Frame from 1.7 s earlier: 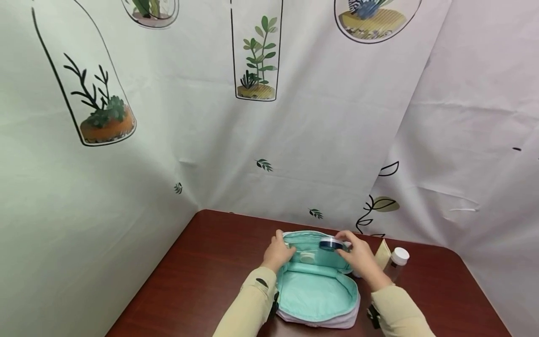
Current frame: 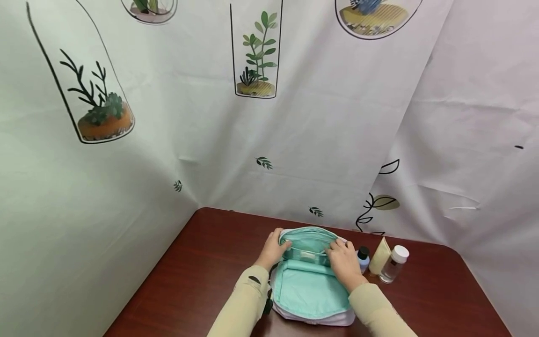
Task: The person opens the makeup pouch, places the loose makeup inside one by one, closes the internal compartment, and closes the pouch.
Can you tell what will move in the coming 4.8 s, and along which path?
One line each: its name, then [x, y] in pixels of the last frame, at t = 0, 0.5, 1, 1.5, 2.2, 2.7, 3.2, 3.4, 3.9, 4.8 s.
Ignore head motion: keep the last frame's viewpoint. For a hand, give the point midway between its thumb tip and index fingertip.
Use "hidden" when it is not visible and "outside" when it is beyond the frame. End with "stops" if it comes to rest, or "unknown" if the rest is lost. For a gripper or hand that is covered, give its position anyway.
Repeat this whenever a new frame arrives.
clear bottle with white cap: [394, 264] [394, 264] [394, 264] [393, 267] [392, 265] [345, 261] [310, 268] [304, 271] [303, 275] [304, 276]
right hand: [327, 255] [327, 255] [395, 241] [395, 256] [391, 256] [347, 254] [319, 266] [314, 272] [312, 280] [366, 238]

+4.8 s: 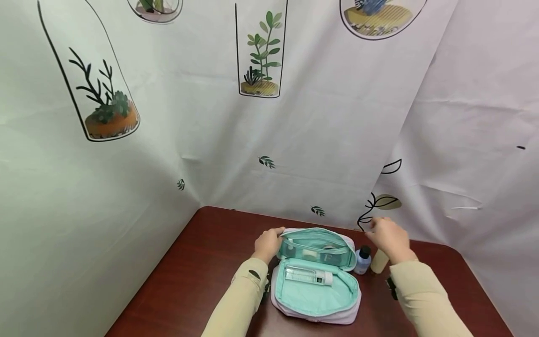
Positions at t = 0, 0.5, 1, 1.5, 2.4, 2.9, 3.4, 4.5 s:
cream cosmetic tube: [380, 260] [380, 258] [391, 262] [365, 276] [306, 286] [306, 286] [317, 284] [317, 284]
right hand: [368, 238] [384, 254] [394, 254] [366, 264] [321, 287] [321, 289] unknown

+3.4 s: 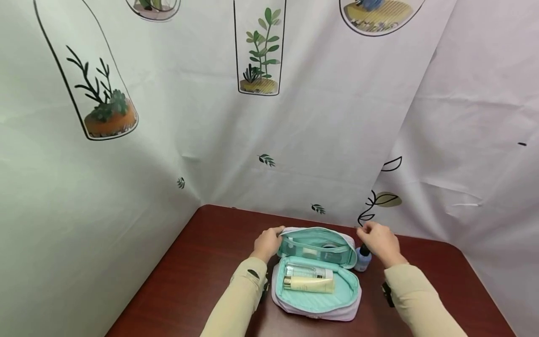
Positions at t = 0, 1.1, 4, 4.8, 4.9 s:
small blue bottle with black cap: [363, 259] [367, 259] [319, 304] stops
left hand: [280, 234] [280, 234] [345, 261] stops

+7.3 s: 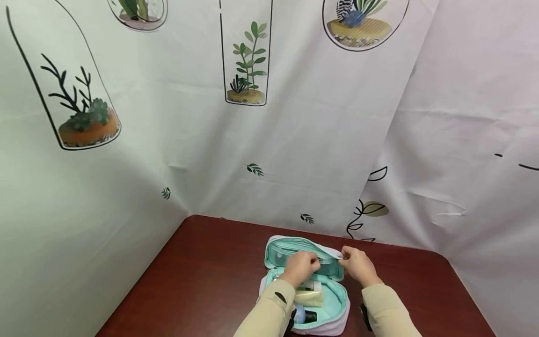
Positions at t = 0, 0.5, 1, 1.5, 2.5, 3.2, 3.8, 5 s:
left hand: [312, 269] [303, 266] [297, 266] [290, 264] [279, 263] [269, 261] [263, 256] [266, 247]

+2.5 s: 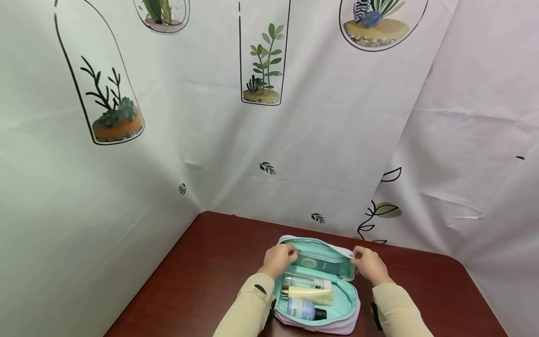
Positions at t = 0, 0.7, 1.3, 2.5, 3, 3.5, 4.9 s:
left hand: [290, 260] [281, 257] [275, 252] [277, 243] [275, 252] unknown

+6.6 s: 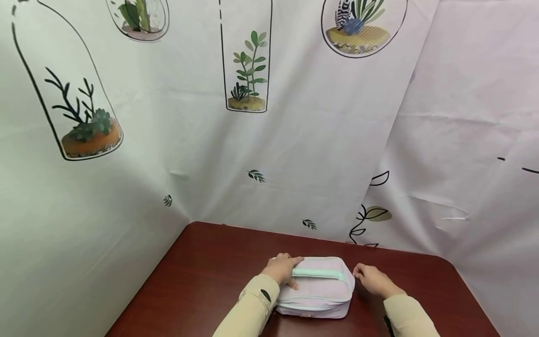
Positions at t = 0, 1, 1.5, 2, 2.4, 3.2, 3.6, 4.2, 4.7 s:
right hand: [354, 279] [353, 277] [353, 276] [352, 277] [352, 277] [352, 279] [350, 281] [346, 281] [340, 282]

